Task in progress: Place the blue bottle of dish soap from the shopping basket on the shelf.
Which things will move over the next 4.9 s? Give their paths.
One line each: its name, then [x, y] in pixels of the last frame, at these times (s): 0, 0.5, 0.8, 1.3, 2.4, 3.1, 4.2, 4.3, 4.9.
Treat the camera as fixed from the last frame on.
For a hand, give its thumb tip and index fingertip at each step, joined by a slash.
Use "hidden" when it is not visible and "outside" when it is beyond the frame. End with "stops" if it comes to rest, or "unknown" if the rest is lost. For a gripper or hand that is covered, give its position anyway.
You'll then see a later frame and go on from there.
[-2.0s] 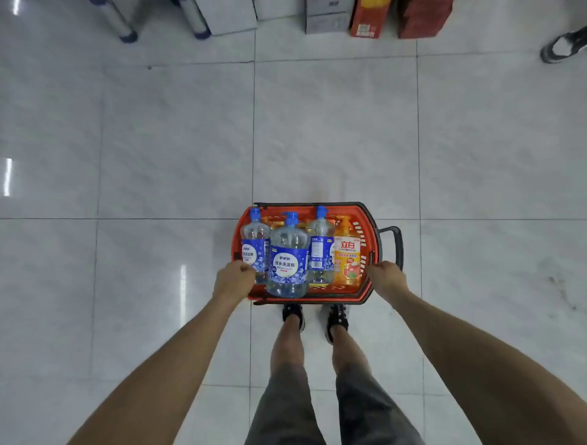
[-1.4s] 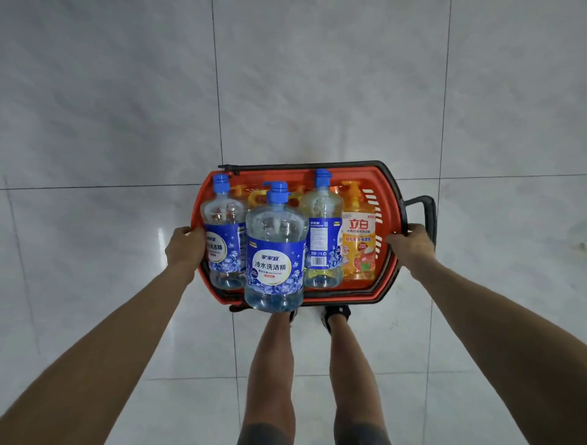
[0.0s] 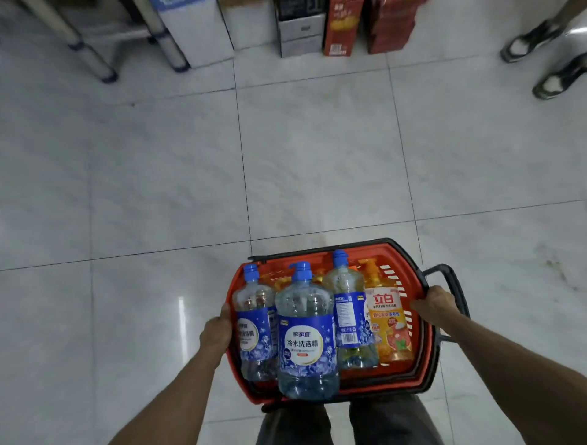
red shopping basket: [332, 324] [333, 357] [370, 372] [482, 425] outside outside outside outside outside
blue dish soap pump bottle: [306, 338] [298, 364] [333, 370] [454, 394] outside outside outside outside outside
blue dish soap pump bottle: [349, 316] [357, 353] [398, 376] outside outside outside outside outside outside
left hand: [225, 299]/[237, 328] [212, 297]/[211, 325] [260, 278]/[246, 302] [434, 267]/[386, 277] outside/[552, 439] outside outside outside outside
right hand: [408, 300]/[420, 305] [430, 357]/[446, 360] [477, 405]/[488, 406] outside outside outside outside outside outside

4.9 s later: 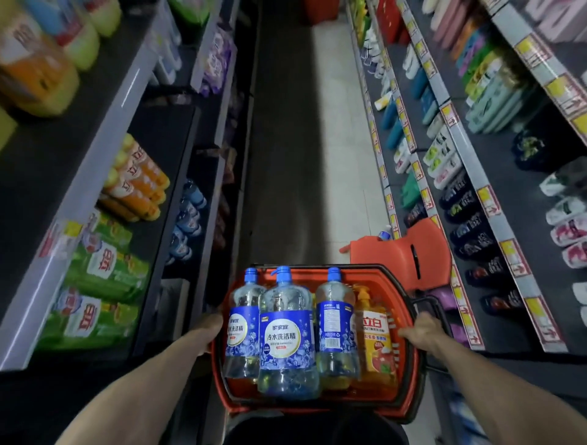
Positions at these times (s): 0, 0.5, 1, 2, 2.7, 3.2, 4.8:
red shopping basket: [317, 339] [328, 235] [325, 166] [326, 78] [328, 46] [332, 40] [332, 71]
blue dish soap pump bottle: [287, 337] [305, 223] [304, 149] [312, 57] [314, 25] [322, 22] [324, 59]
blue dish soap pump bottle: [337, 328] [342, 222] [336, 152] [336, 64] [336, 33] [342, 29] [339, 63]
left hand: [235, 308]/[238, 330] [254, 215]/[261, 236] [259, 155]/[263, 171] [272, 67]/[271, 80] [280, 35]/[281, 49] [291, 31]/[292, 41] [301, 61]/[300, 70]
right hand: [400, 337]/[408, 335] [392, 228]/[400, 222] [377, 155]/[387, 148] [368, 70]/[373, 64] [363, 37]/[369, 36] [367, 35]/[371, 32] [360, 69]/[365, 71]

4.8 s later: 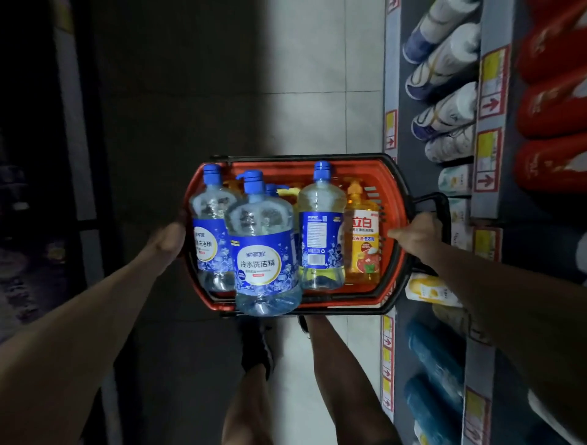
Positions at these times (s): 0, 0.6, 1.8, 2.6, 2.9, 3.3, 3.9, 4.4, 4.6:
blue dish soap pump bottle: [263, 251] [265, 251] [265, 251] [265, 251] [266, 249] [269, 246] [265, 298] hidden hidden
left hand: [186, 221]/[192, 231] [187, 218]/[204, 233] [149, 367]/[156, 327] [232, 259]/[224, 246] [240, 253]/[233, 253] [233, 243]/[241, 253] [223, 313]/[227, 325] unknown
right hand: [388, 233]/[405, 231] [387, 223]/[401, 226] [317, 366]/[328, 323] [279, 258]/[295, 232] [259, 262]/[280, 249] [246, 258]/[291, 238] [243, 340]/[285, 283] unknown

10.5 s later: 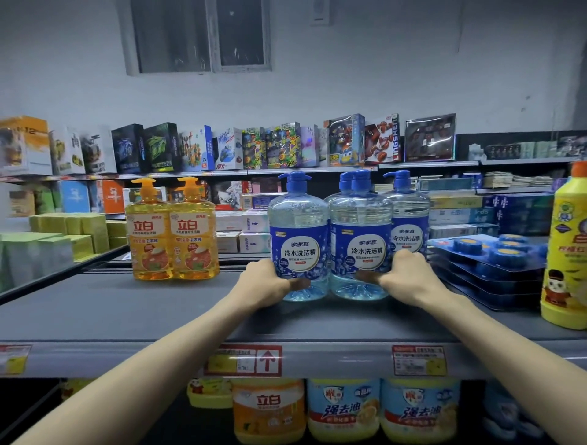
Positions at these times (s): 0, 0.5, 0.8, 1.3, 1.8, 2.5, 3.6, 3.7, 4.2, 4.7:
left hand: [313, 280]/[297, 270] [302, 288]/[283, 282] [299, 303]/[277, 297] [488, 348]/[450, 328] outside unknown
right hand: [363, 279]/[377, 277] [350, 275]/[370, 268] [357, 281]/[386, 282] [542, 356]/[545, 333] outside unknown

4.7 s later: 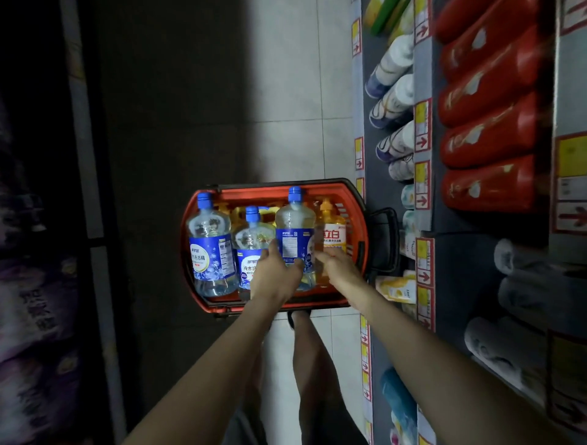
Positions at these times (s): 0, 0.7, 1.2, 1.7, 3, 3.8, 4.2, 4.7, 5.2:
blue dish soap pump bottle: [296, 241] [298, 241] [299, 252] [306, 261] hidden hidden hidden hidden hidden
left hand: [304, 257]/[282, 240] [319, 257]/[286, 248] [319, 272]/[285, 260] [312, 286]/[305, 273] unknown
right hand: [310, 252]/[314, 252] [312, 240]/[305, 246] [315, 265]/[312, 261] [309, 242]/[301, 252] unknown

